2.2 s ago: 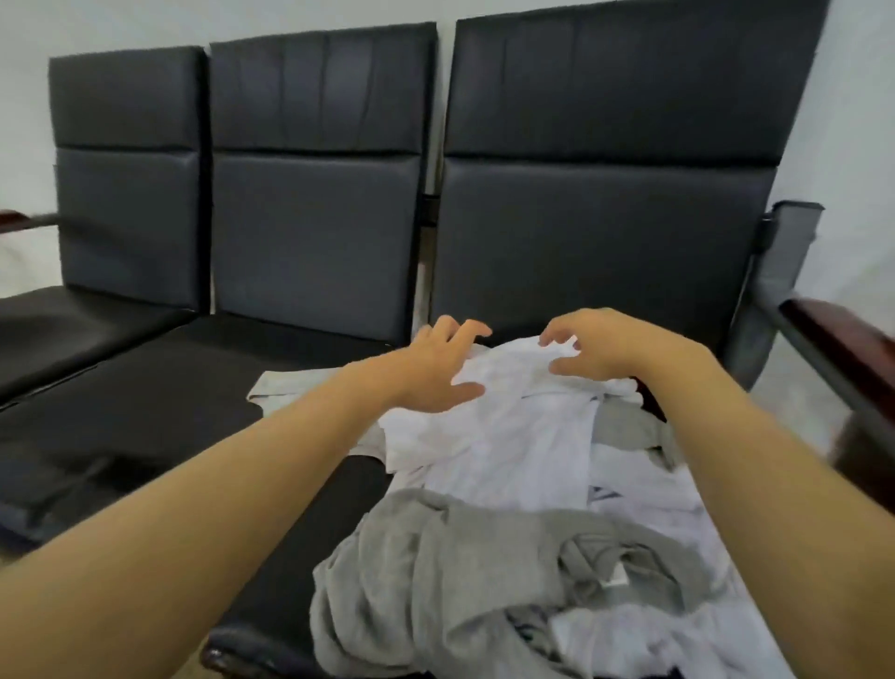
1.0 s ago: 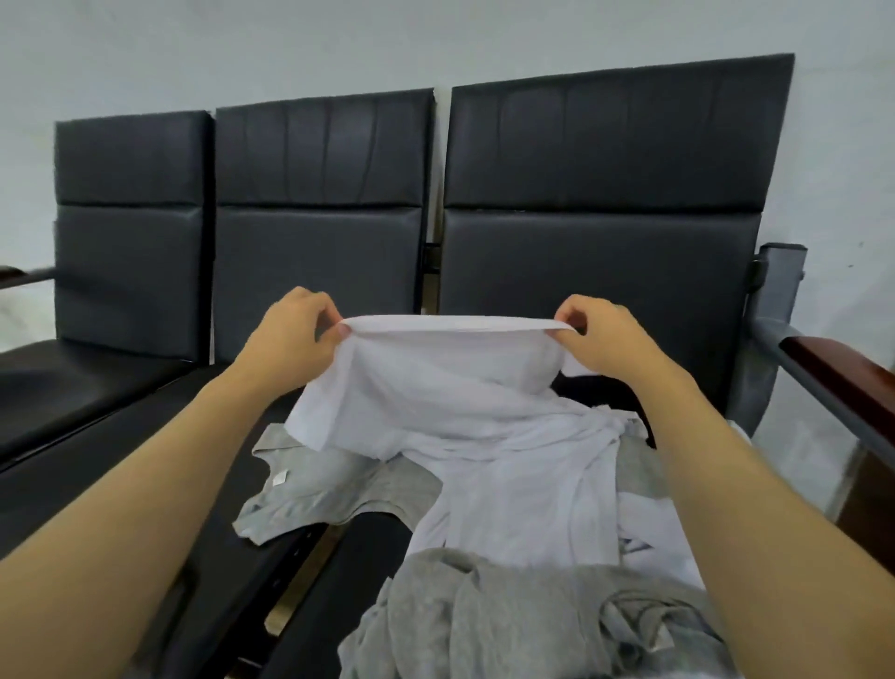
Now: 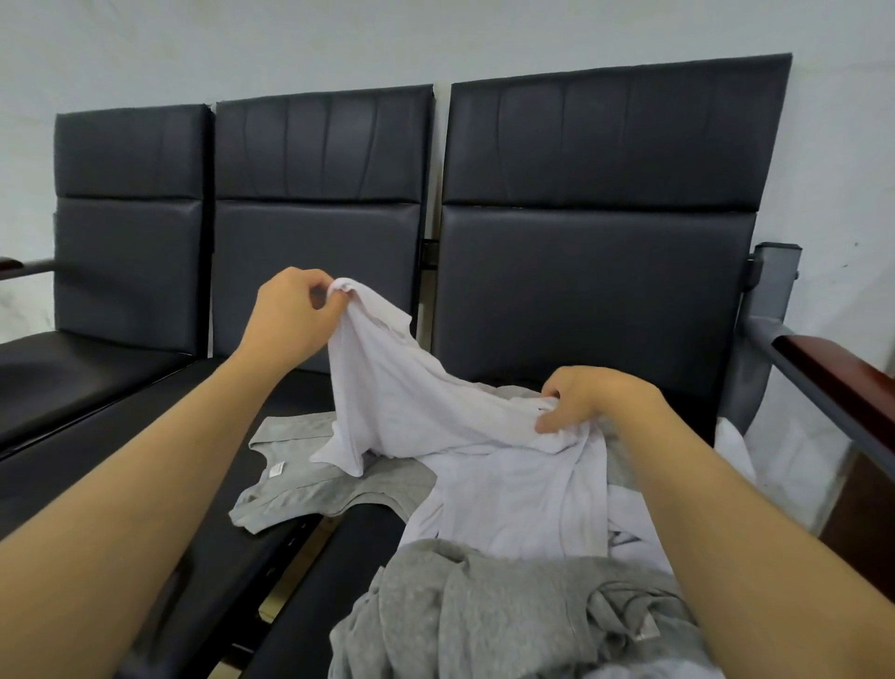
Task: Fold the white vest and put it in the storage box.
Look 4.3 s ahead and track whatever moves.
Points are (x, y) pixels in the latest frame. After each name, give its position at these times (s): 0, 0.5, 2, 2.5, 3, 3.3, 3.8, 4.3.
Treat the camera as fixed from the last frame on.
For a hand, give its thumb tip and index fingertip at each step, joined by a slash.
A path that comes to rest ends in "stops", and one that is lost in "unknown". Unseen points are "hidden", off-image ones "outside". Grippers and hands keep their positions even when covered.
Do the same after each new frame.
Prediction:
white vest: (461, 427) (465, 428) (412, 401) (403, 395) (425, 426) (431, 422) (435, 426) (423, 422)
left hand: (343, 287)/(343, 297) (462, 352)/(453, 351) (378, 264)/(367, 268) (326, 250)/(308, 283) (456, 320)/(449, 320) (487, 332)/(480, 327) (498, 332)/(490, 342) (456, 286)/(457, 303)
right hand: (536, 430)/(548, 417) (461, 329)/(463, 316) (475, 387)/(477, 395) (507, 336)/(499, 339) (498, 282)/(482, 288) (493, 276)/(480, 278) (488, 279)/(478, 280) (484, 286)/(486, 303)

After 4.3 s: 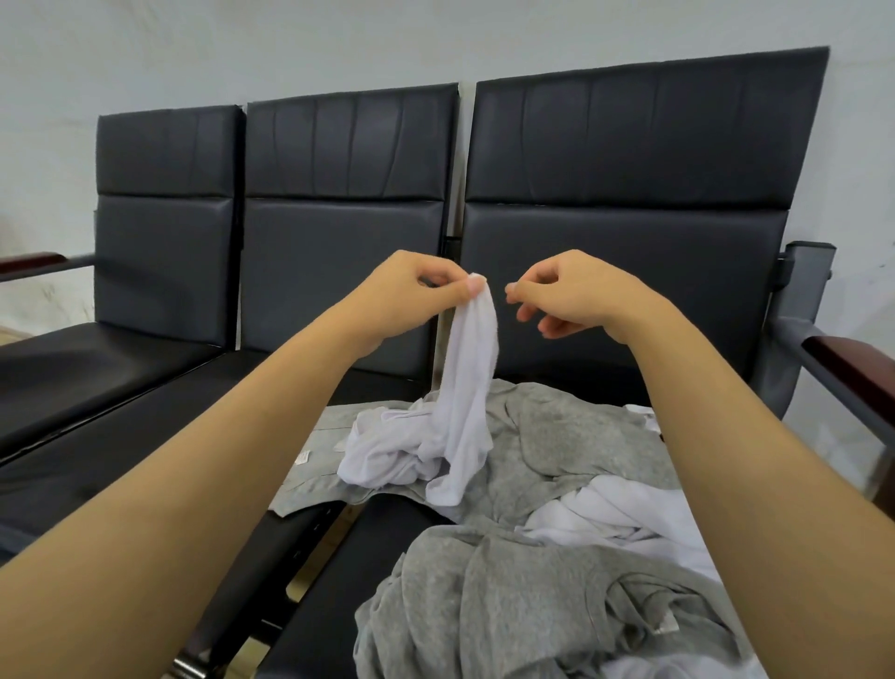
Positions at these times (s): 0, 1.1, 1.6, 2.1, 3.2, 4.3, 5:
white vest: (447, 413) (410, 372) (398, 325) (417, 296) (440, 315) (441, 124) (596, 236)
left hand: (481, 282)/(482, 299) (391, 203)/(405, 206) (366, 130)/(372, 129) (336, 37)/(343, 54) (361, 99)/(362, 107) outside outside
right hand: (508, 283)/(509, 300) (462, 371)/(457, 378) (515, 273)/(512, 253) (596, 139)/(560, 135) (634, 75)/(607, 75) outside outside

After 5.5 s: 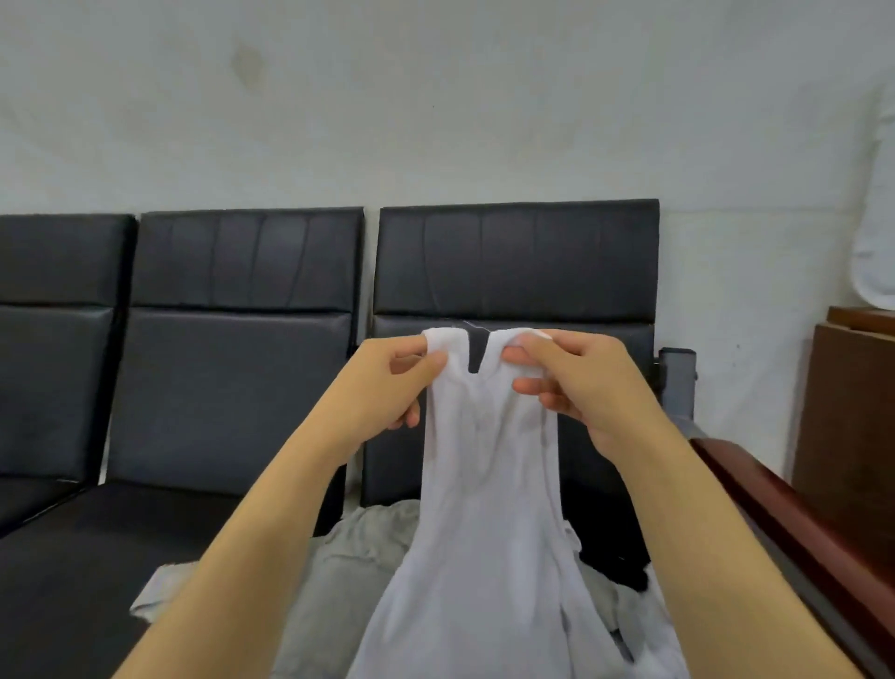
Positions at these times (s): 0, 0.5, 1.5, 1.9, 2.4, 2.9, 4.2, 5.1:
white vest: (489, 546) (502, 539) (510, 548) (506, 556) (501, 578) (509, 594) (485, 593) (381, 516)
left hand: (442, 351)/(458, 354) (487, 371)/(487, 390) (476, 373)/(495, 359) (489, 406)/(496, 406) (472, 414)/(486, 404) (487, 500)/(492, 509) (470, 393)/(492, 411) (336, 262)/(351, 282)
right hand: (526, 337)/(513, 341) (524, 341)/(508, 343) (517, 358)/(502, 347) (520, 354)/(494, 346) (535, 336)/(517, 322) (554, 321)/(534, 310) (559, 384)/(543, 389) (441, 457)/(454, 433)

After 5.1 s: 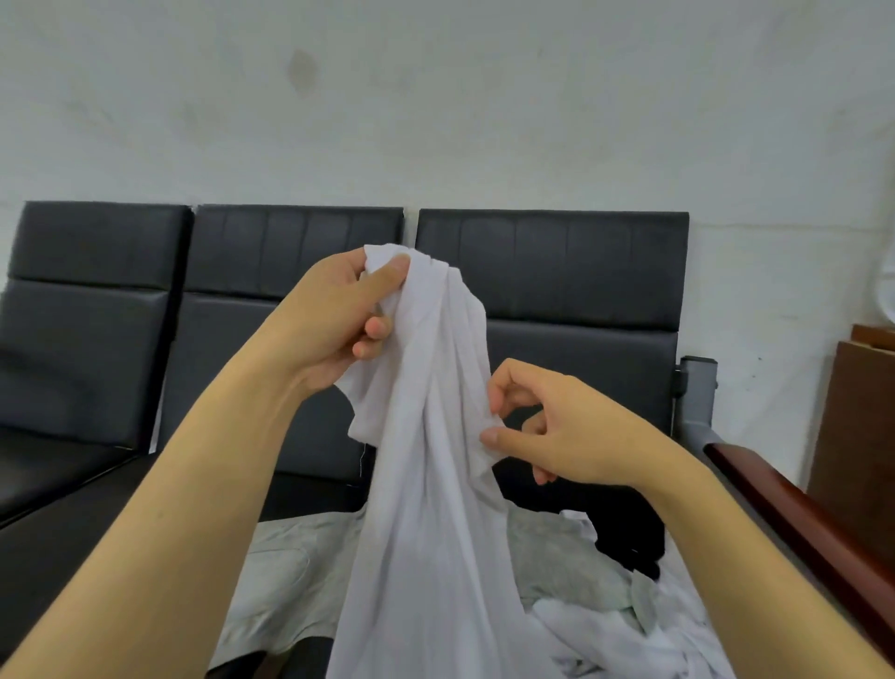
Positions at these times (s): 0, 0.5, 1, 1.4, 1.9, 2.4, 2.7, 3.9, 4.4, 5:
white vest: (431, 483) (421, 514) (429, 529) (416, 533) (416, 512) (408, 470) (401, 456) (451, 401) (457, 391) (490, 451)
left hand: (402, 262)/(410, 280) (417, 310)/(401, 316) (432, 325)/(419, 335) (413, 312)/(400, 321) (367, 268)/(358, 280) (299, 205)/(301, 233) (292, 168)/(285, 206) (277, 89)/(278, 118) unknown
right hand: (483, 437)/(496, 416) (461, 416)/(428, 360) (465, 431)/(452, 419) (456, 464)/(420, 425) (478, 463)/(449, 466) (514, 415)/(501, 432) (516, 371)/(499, 395) (626, 222)/(620, 272) outside/(783, 80) (640, 257)/(650, 257)

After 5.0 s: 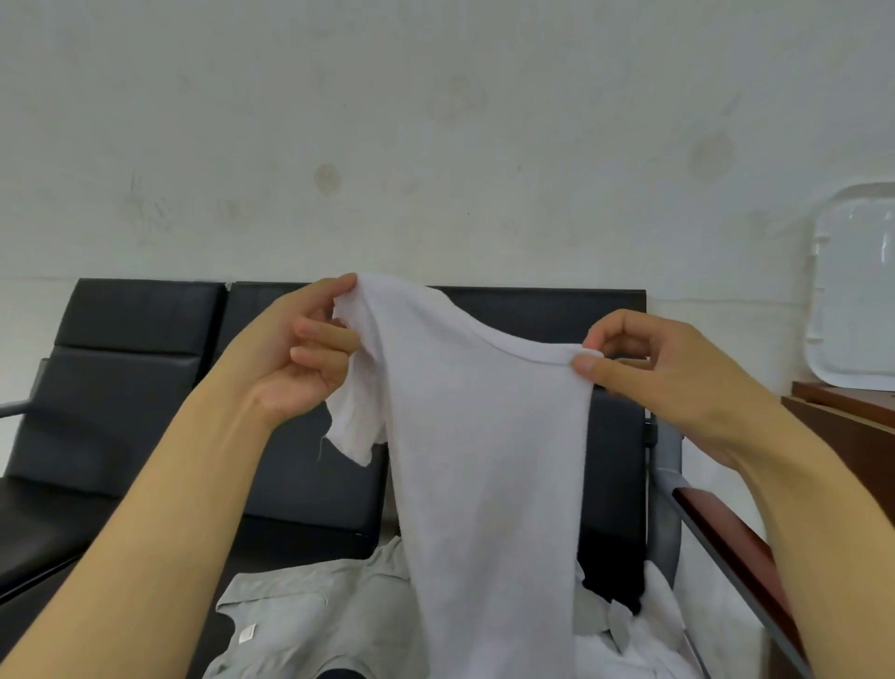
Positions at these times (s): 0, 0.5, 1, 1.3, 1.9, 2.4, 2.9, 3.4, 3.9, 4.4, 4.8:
white vest: (482, 483) (453, 490) (447, 506) (478, 536) (504, 534) (494, 513) (509, 525) (497, 513) (489, 451) (470, 470) (499, 490)
left hand: (354, 284)/(317, 307) (353, 307)/(331, 328) (368, 344)/(360, 365) (393, 413)/(410, 422) (427, 424)/(437, 418) (410, 376)/(424, 337) (422, 412)/(430, 411) (408, 368)/(399, 373) (429, 232)/(433, 235) (419, 295)/(425, 296) (411, 350)/(413, 344)
right hand: (572, 357)/(578, 357) (532, 403)/(522, 400) (518, 383)/(514, 386) (533, 383)/(528, 371) (559, 365)/(551, 361) (570, 346)/(556, 343) (567, 360)/(556, 349) (574, 351)/(556, 333) (575, 257)/(569, 219) (576, 300)/(563, 271) (572, 324)/(558, 306)

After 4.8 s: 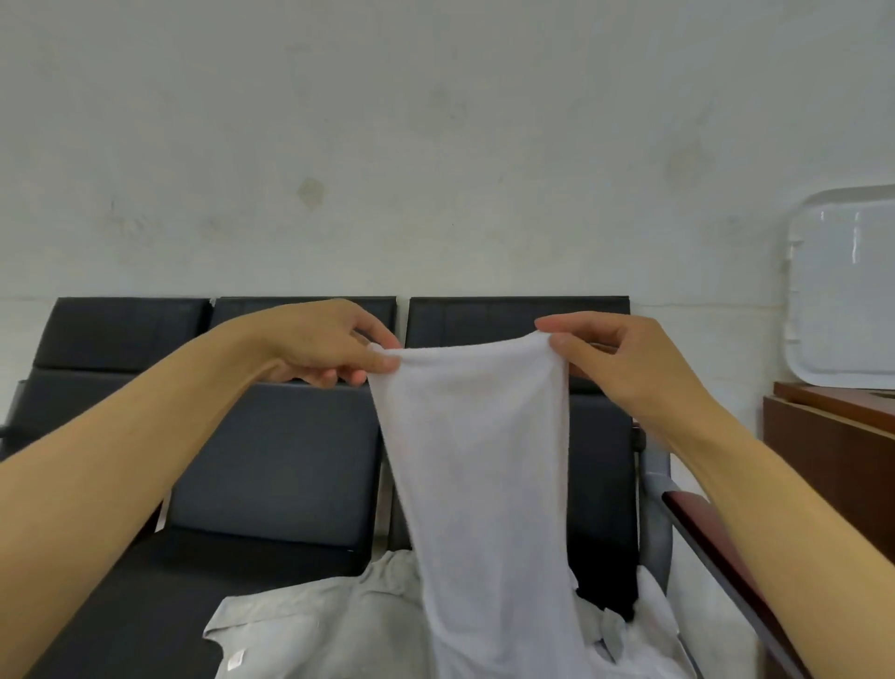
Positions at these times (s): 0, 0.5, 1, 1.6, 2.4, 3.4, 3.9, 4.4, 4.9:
white vest: (487, 504) (458, 509) (458, 420) (514, 653) outside outside outside (505, 671) (507, 677)
left hand: (395, 365)/(397, 359) (396, 385)/(387, 389) (420, 286)/(410, 290) (435, 652)/(428, 668) outside outside outside outside outside
right hand: (553, 336)/(540, 318) (557, 360)/(547, 351) (543, 289)/(546, 293) (619, 628)/(612, 629) outside outside outside (584, 666)/(585, 670) outside

